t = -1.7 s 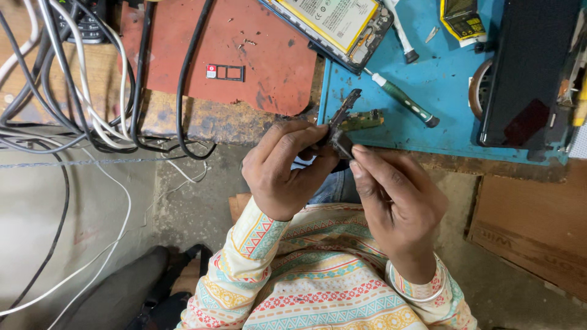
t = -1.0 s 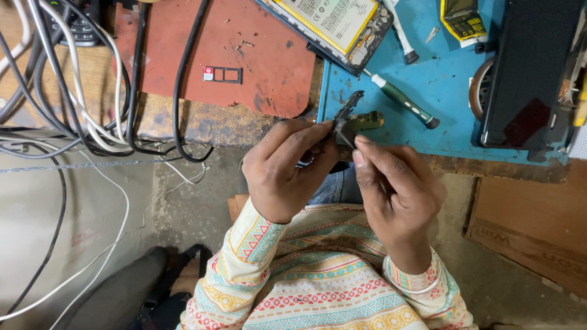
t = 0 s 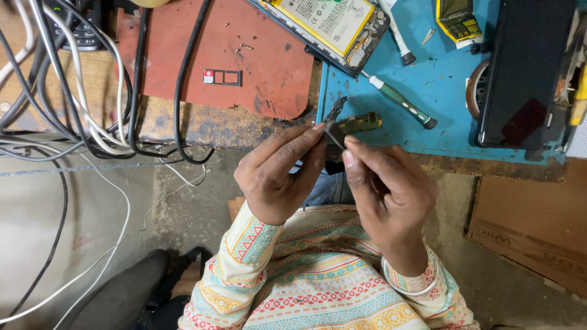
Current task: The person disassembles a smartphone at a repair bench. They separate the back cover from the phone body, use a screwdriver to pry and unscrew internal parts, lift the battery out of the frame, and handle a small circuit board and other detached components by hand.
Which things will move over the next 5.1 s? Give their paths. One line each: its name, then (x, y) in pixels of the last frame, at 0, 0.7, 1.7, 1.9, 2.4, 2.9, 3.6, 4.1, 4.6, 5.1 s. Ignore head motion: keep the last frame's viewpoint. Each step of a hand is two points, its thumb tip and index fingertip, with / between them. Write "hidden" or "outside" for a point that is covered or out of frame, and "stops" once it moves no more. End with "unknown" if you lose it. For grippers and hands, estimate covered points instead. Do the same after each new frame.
small black brush: (337, 138) (341, 134) (346, 135) (340, 138) (340, 139) (338, 138) (340, 135) (337, 138) (338, 138) (353, 147)
right hand: (351, 154)/(355, 136) (355, 153)/(360, 136) (358, 153)/(363, 137) (356, 156)/(361, 138) (354, 155)/(359, 137) (352, 157)/(357, 141) (351, 157)/(356, 139) (349, 158)/(353, 140) (349, 157)/(353, 138) (364, 167)/(371, 154)

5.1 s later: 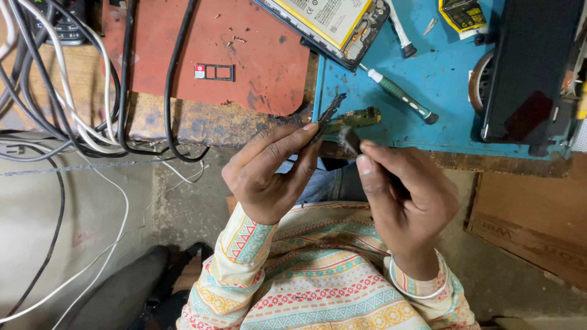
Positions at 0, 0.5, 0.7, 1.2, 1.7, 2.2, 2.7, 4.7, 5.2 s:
black plastic speaker module: (327, 116) (328, 116) (331, 122) (328, 146) (328, 151) (334, 184) (335, 180) (432, 87) (432, 87)
small black brush: (351, 143) (331, 143) (371, 149) (459, 146) (562, 143) stops
left hand: (314, 139)/(309, 124) (314, 143)/(310, 125) (310, 143)/(305, 125) (296, 161)/(301, 145) (297, 163)/(300, 149) (317, 188)/(315, 165) (314, 185)/(308, 162) (303, 165)/(298, 145) (303, 164)/(300, 146)
right hand: (363, 163)/(370, 149) (351, 165)/(356, 148) (393, 162)/(404, 149) (578, 123)/(572, 127) (469, 150)/(489, 131) (361, 179)/(372, 160) (355, 187)/(369, 164) unknown

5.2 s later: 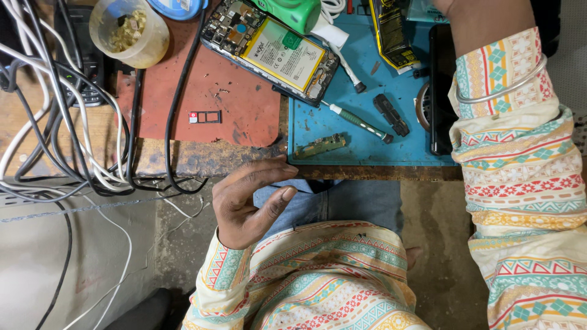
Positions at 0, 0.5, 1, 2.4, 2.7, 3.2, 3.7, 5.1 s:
black plastic speaker module: (391, 115) (391, 115) (391, 115) (391, 115) (391, 115) (391, 115) (389, 115) (260, 184)
opened smartphone with handwriting on its battery: hidden hidden (266, 127) (269, 112) (244, 109) (244, 121) (249, 120) (262, 118)
left hand: (293, 189)/(288, 173) (262, 165)/(268, 127) (189, 129)/(215, 60) (196, 106)/(270, 67) (174, 106)/(244, 55) (175, 113)/(243, 69) (178, 110)/(250, 68) (193, 105)/(265, 71)

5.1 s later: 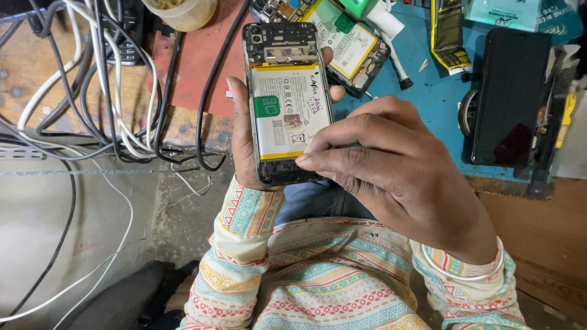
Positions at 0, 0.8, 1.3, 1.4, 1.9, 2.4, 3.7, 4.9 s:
black plastic speaker module: (289, 171) (293, 167) (292, 171) (292, 171) (437, 95) (439, 121) stops
small green circuit board: (363, 137) (363, 137) (363, 137) (363, 137) (363, 137) (363, 137) (395, 160) (408, 191)
opened smartphone with handwriting on its battery: (289, 104) (287, 103) (286, 105) (286, 105) (283, 106) (282, 106) (289, 102) (455, 53)
left hand: (221, 80)/(300, 54) (218, 80)/(298, 55) (218, 81)/(300, 55) (219, 81)/(300, 54) (213, 85)/(296, 56) (212, 85)/(291, 55) (236, 89)/(298, 64) (457, 27)/outside
right hand: (325, 179)/(309, 163) (331, 186)/(328, 156) (328, 180)/(330, 158) (328, 182)/(330, 159) (464, 97)/(491, 84) (466, 133)/(476, 121) (398, 177)/(414, 183) (402, 201)/(419, 206)

